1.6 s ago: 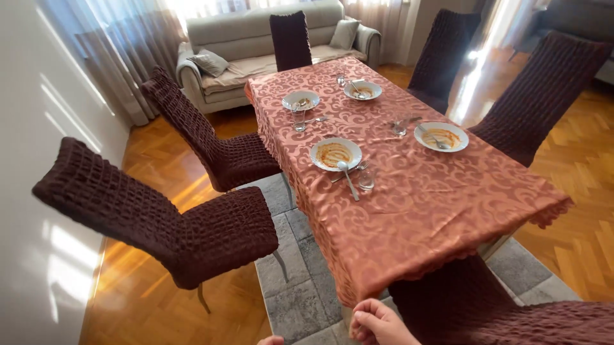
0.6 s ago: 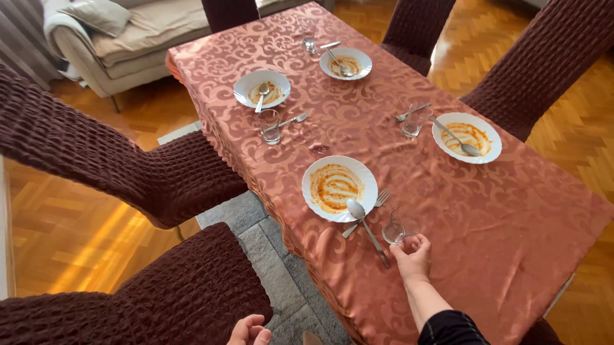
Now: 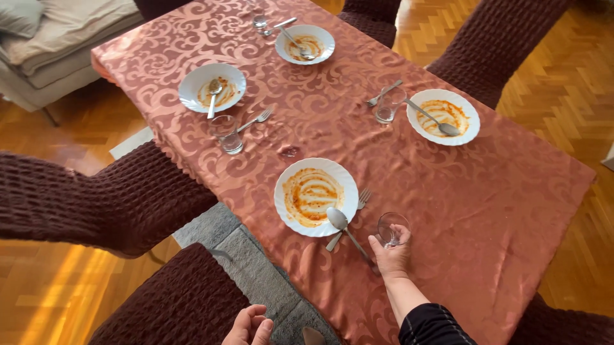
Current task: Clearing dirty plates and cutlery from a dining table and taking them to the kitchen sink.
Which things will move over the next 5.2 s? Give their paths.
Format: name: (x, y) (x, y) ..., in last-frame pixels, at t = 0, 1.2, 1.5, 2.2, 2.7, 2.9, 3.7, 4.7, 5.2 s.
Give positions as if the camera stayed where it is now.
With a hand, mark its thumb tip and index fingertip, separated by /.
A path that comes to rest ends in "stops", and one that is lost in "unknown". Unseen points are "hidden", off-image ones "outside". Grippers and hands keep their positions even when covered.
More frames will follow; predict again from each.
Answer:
clear drinking glass: (390, 230) (464, 248) stops
metal spoon: (348, 234) (348, 234) (348, 234) (344, 216) (322, 213) (312, 212) (306, 204) stops
metal fork: (349, 219) (349, 219) (349, 219) (349, 219) (349, 219) (349, 219) (351, 221) (361, 218) (320, 212)
left hand: (269, 320)/(267, 311) (307, 290)/(304, 279) (313, 286)/(310, 276) (310, 259)/(310, 254) (302, 251)/(306, 251) (294, 244)/(299, 245) (274, 233)/(278, 232) (268, 233)/(271, 231) (264, 237)/(267, 233)
right hand: (372, 238)/(395, 228) (432, 277)/(441, 275) (370, 260)/(373, 250) (353, 243)/(358, 248) (318, 217)/(317, 224) (332, 218)/(330, 221) (348, 226)/(351, 227) (356, 220)/(357, 221) (315, 213)/(317, 214)

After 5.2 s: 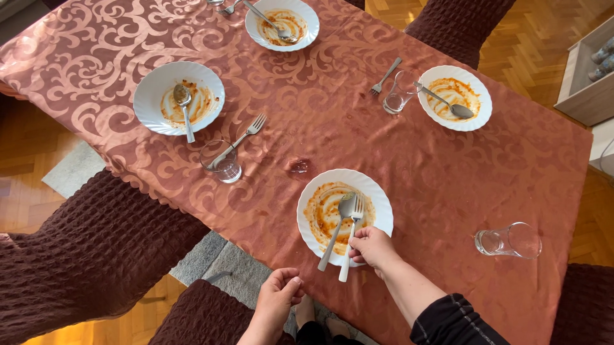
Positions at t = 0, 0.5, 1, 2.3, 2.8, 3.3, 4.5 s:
metal fork: (352, 235) (325, 172) stops
dirty white plate: (344, 218) (344, 218) (345, 218) (328, 168) (332, 165) (328, 158) (328, 158)
clear drinking glass: (222, 161) (222, 161) (222, 161) (222, 161) (222, 161) (222, 161) (319, 204)
left hand: (298, 280)/(299, 273) (299, 266)/(301, 260) (311, 248)/(311, 235) (290, 184)/(291, 168) (295, 183)/(296, 167) (243, 207)/(245, 198) (320, 230)/(320, 198)
right hand: (351, 240)/(353, 240) (358, 243)/(361, 239) (424, 318)/(421, 283) unknown

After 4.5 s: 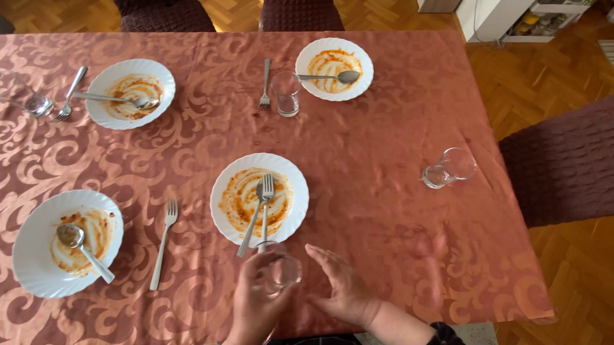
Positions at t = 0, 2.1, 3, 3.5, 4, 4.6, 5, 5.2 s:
clear drinking glass: (275, 270) hidden hidden hidden (428, 216) stops
metal fork: (164, 242) (164, 242) (150, 241) (140, 237) (212, 209) (266, 210) stops
metal spoon: (84, 251) (84, 251) (84, 251) (84, 251) (84, 251) (84, 251) (76, 252) (79, 237)
left hand: (294, 285)/(275, 256) (147, 276)/(146, 272) (113, 307)/(115, 303) (102, 314)/(104, 307) (102, 312)/(106, 306) (115, 279)/(126, 280) (114, 280)/(119, 277) (128, 280)/(134, 276)
right hand: (306, 296)/(310, 250) (401, 245)/(396, 233) (154, 241)/(162, 246) (153, 238)/(155, 242) (229, 208)/(232, 213) (283, 210)/(285, 212) (289, 210)/(294, 213) (303, 211)/(306, 210)

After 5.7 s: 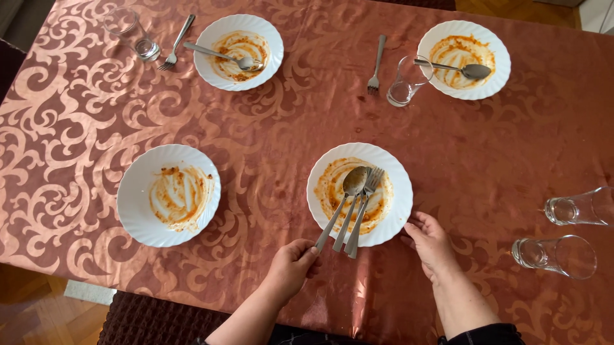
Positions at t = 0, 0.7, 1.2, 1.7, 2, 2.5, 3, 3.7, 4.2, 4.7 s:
dirty white plate: (360, 195) (360, 195) (359, 195) (362, 194) (362, 193) (378, 187) (378, 189) (369, 195) (366, 199) (366, 201)
dirty white plate: (169, 196) (169, 196) (169, 196) (171, 194) (172, 197) (243, 179) (350, 196) (367, 198) stops
left hand: (315, 250)/(320, 254) (325, 245)/(322, 257) (273, 242)/(279, 238) (184, 239)/(181, 240) (185, 239)/(175, 237) (233, 228)/(225, 217) (317, 226)/(316, 209) (308, 215)/(311, 210) (315, 219)/(317, 215) (316, 221)/(316, 220)
right hand: (407, 223)/(410, 212) (395, 230)/(394, 217) (388, 236)/(388, 220) (389, 235)/(391, 214) (391, 234)/(392, 213) (409, 232)/(409, 212) (410, 234)/(411, 212) (403, 236)/(403, 216) (400, 239)/(399, 223) (397, 244)/(410, 242)

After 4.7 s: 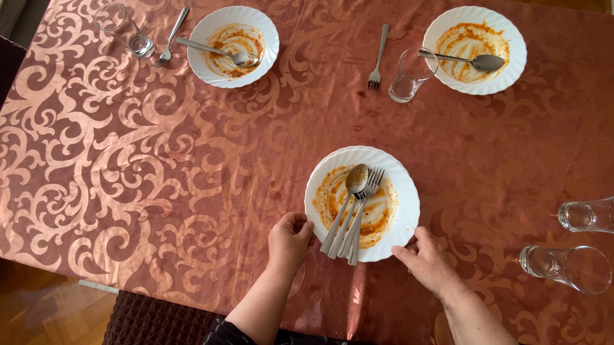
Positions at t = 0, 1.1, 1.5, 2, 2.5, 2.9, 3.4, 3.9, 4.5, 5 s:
metal fork: (172, 37) (172, 37) (172, 37) (172, 37) (172, 36) (173, 70) (202, 128) (210, 138) (266, 161) (339, 197)
left hand: (310, 224)/(310, 223) (298, 230)/(299, 228) (226, 187)/(227, 183) (175, 103)/(178, 94) (182, 87)/(175, 69) (180, 115)/(186, 104) (221, 177)/(233, 156) (210, 149)/(214, 137) (262, 173)/(264, 171) (340, 194)/(335, 197)
right hand: (394, 249)/(408, 247) (324, 280)/(330, 271) (263, 249)/(263, 232) (271, 251)/(268, 235) (275, 252)/(271, 237) (273, 250)/(266, 234) (269, 249)/(265, 233) (268, 244)/(261, 230) (268, 247)/(263, 231) (271, 258)/(268, 241)

